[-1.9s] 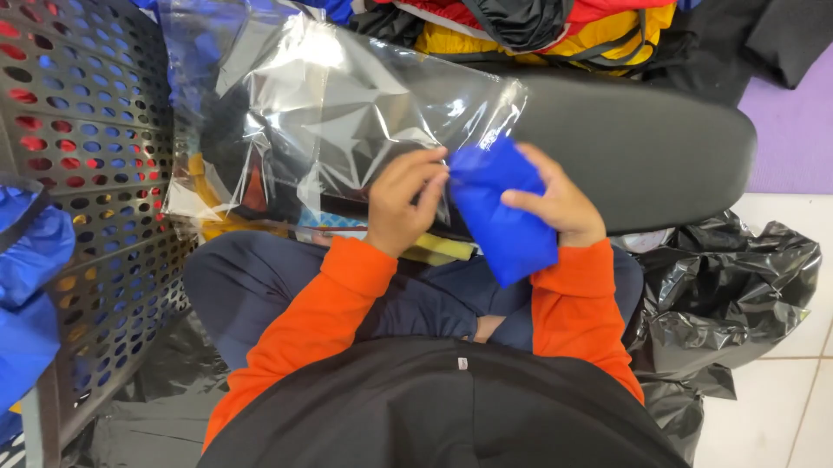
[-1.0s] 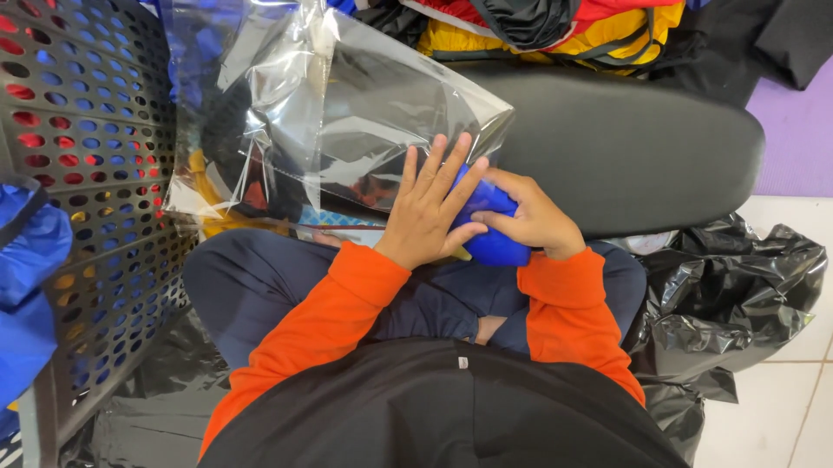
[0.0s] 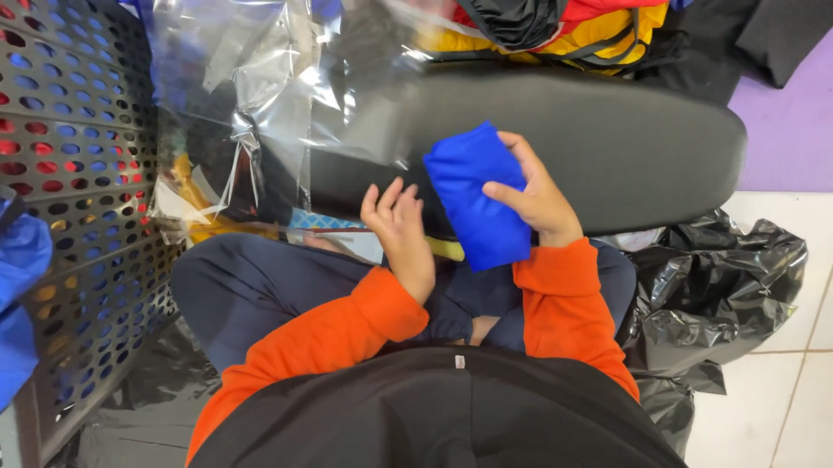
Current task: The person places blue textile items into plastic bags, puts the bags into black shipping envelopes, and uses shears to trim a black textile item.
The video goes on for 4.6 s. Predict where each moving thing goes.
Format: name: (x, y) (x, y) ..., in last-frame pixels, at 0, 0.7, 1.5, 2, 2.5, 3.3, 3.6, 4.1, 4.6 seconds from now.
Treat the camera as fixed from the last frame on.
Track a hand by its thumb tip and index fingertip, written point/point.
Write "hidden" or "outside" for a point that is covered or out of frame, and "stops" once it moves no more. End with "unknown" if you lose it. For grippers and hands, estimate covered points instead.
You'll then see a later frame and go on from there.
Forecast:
folded blue textile: (476, 195) (477, 190) (562, 187) (604, 130) (579, 110) (520, 126) (513, 131) (499, 147) (489, 168)
clear plastic bag: (351, 78) (294, 29) (452, 192) (447, 163) (425, 174) (428, 203) (428, 194) (424, 198) (432, 205)
left hand: (410, 200)/(375, 189) (309, 67)/(326, 22) (428, 135)/(438, 149) (432, 115)/(439, 106) (466, 160)/(458, 155) (443, 114)/(429, 63) (453, 111)/(457, 120) (477, 168)/(469, 114) (477, 172)/(473, 120)
right hand: (484, 187)/(493, 135) (482, 178)/(484, 131) (584, 172)/(570, 118) (633, 148)/(619, 117) (589, 127)/(620, 94) (515, 150)/(567, 100) (506, 156)/(561, 112) (507, 171)/(543, 120) (499, 182)/(508, 124)

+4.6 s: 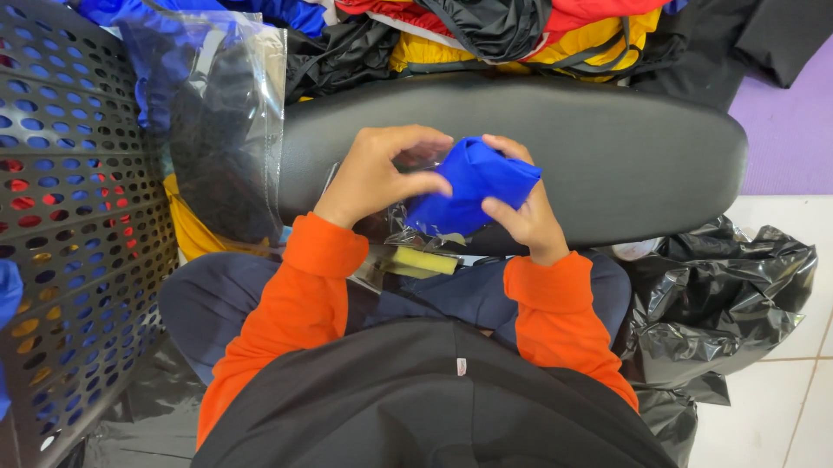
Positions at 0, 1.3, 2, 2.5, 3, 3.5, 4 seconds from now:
folded blue textile: (469, 189) (464, 214) (466, 247) (461, 248) (403, 198) (418, 172) (418, 168)
clear plastic bag: (410, 227) (413, 245) (424, 253) (419, 254) (354, 185) (377, 126) (374, 125)
left hand: (455, 194)/(450, 141) (434, 170)/(450, 141) (441, 190)/(463, 174) (448, 192)/(459, 162) (496, 196)/(512, 178) (484, 190)/(495, 156) (483, 189)/(499, 166)
right hand: (479, 202)/(489, 142) (477, 179)/(468, 166) (466, 214)/(451, 211) (457, 214)/(444, 206) (472, 226)/(465, 187) (477, 168)/(489, 130) (498, 170)/(496, 159)

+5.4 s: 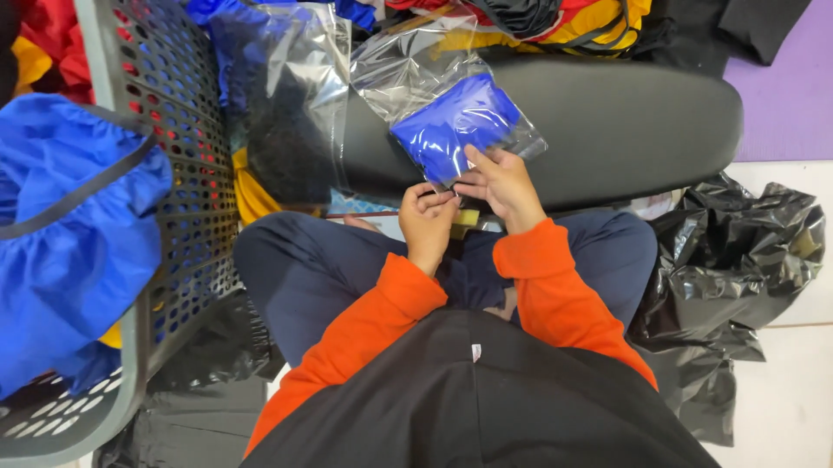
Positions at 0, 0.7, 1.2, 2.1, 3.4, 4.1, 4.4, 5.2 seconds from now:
folded blue textile: (453, 127) (458, 144) (455, 149) (464, 124) (445, 112) (458, 106) (455, 118) (455, 116)
clear plastic bag: (436, 101) (443, 139) (448, 143) (472, 143) (454, 128) (480, 164) (474, 161) (474, 168)
left hand: (458, 200)/(434, 186) (500, 235)/(493, 204) (507, 194)/(504, 196) (465, 225)/(469, 223) (534, 216)/(538, 199) (471, 166)/(482, 147) (477, 231)/(489, 224) (447, 198)/(446, 185)
right hand: (467, 144)/(469, 150) (465, 185)/(476, 171) (482, 182)/(505, 159) (480, 181)/(504, 144) (457, 178)/(475, 147) (576, 233)/(573, 215) (533, 161)/(546, 135) (524, 152)/(522, 143)

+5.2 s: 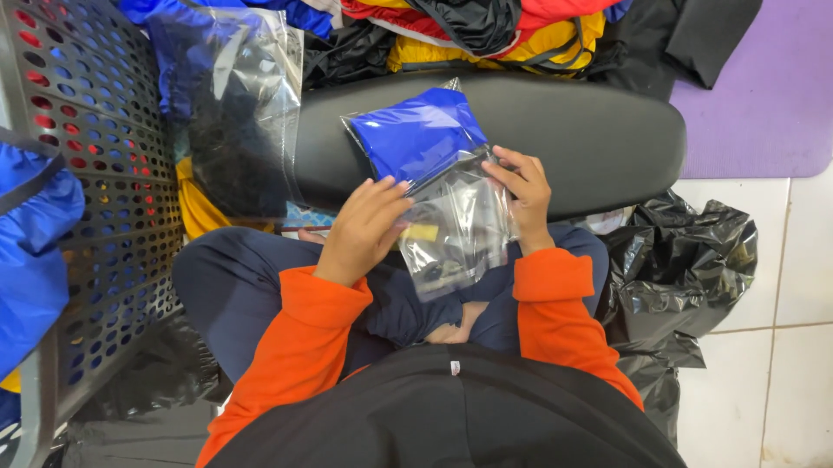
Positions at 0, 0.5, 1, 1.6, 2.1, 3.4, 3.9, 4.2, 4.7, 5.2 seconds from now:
folded blue textile: (416, 137) (419, 141) (432, 147) (433, 169) (426, 179) (429, 172) (412, 158) (408, 158) (404, 166) (402, 214)
clear plastic bag: (436, 189) (439, 194) (432, 183) (436, 171) (422, 168) (460, 179) (428, 156) (426, 155) (421, 150) (432, 147)
left hand: (408, 219)/(408, 207) (399, 220)/(406, 219) (407, 222)/(416, 219) (377, 191)/(390, 181) (371, 186)/(381, 194) (446, 233)/(457, 231) (464, 232)/(466, 201) (453, 225)/(458, 211) (453, 221)/(457, 210) (326, 356)/(333, 344)
right hand: (487, 173)/(484, 164) (491, 175)/(497, 185) (493, 185)/(490, 185) (492, 180)/(481, 187) (493, 178)/(499, 159) (523, 160)/(493, 160) (462, 166)/(470, 144) (418, 184)/(430, 138) (413, 180)/(417, 138) (430, 197)/(439, 155)

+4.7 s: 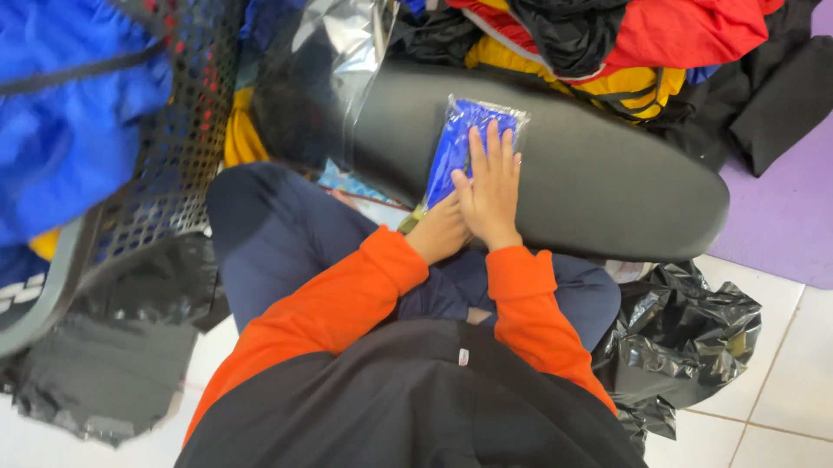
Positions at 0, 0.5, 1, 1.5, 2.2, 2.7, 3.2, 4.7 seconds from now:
folded blue textile: (466, 149) (453, 194) (467, 234) (539, 233) (539, 233) (539, 233) (539, 233) (488, 174)
clear plastic bag: (469, 146) (482, 146) (485, 153) (510, 125) (510, 125) (510, 125) (510, 125) (489, 167)
black shipping envelope: hidden (120, 314) (140, 269) (170, 348) (492, 206) (501, 203) (489, 191) (394, 123)
left hand: (484, 221)/(490, 212) (328, 312)/(337, 302) (202, 299)/(204, 282) (286, 313)/(227, 306) (415, 225)/(412, 178) (417, 191)/(411, 185) (407, 171)/(394, 155) (418, 188)/(445, 168)
right hand: (457, 171)/(475, 131) (473, 190)/(495, 152) (462, 238)/(468, 210) (442, 270)/(404, 263) (526, 223)/(547, 203) (534, 214)/(553, 211) (538, 220)/(556, 213) (481, 169)/(525, 166)

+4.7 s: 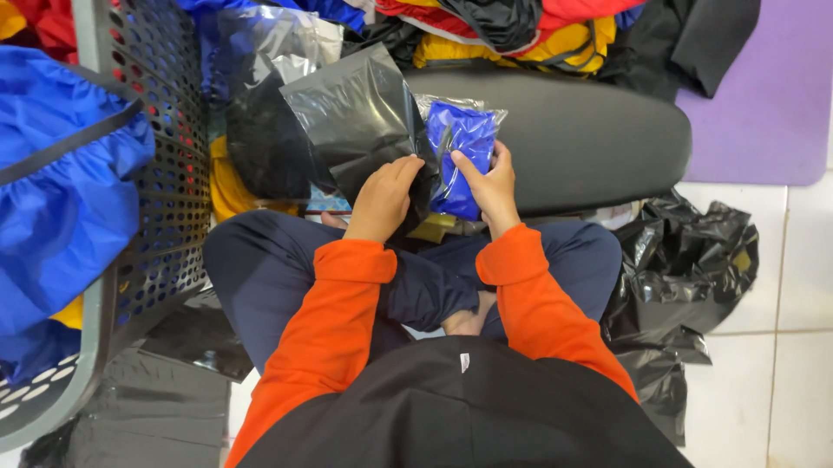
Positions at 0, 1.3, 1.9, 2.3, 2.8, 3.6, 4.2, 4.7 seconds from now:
folded blue textile: (461, 156) (464, 214) (469, 245) (464, 211) (456, 230) (460, 201) (476, 199) (485, 206)
clear plastic bag: (461, 151) (464, 211) (469, 247) (462, 213) (454, 233) (459, 204) (475, 202) (486, 211)
black shipping envelope: (362, 130) (381, 126) (390, 133) (394, 102) (387, 129) (412, 117) (412, 125) (437, 127)
left hand: (401, 187)/(420, 162) (432, 178)/(452, 153) (466, 197)/(487, 186) (408, 171)/(354, 170) (446, 169)/(429, 168) (426, 168)/(422, 161) (432, 185)/(437, 174) (458, 175)/(454, 179)
right hand: (454, 154)/(494, 141) (466, 214)/(483, 178) (480, 197)/(476, 170) (478, 185)/(480, 153) (463, 198)/(464, 164) (486, 212)/(487, 186) (485, 203)/(490, 185) (483, 195)/(495, 187)

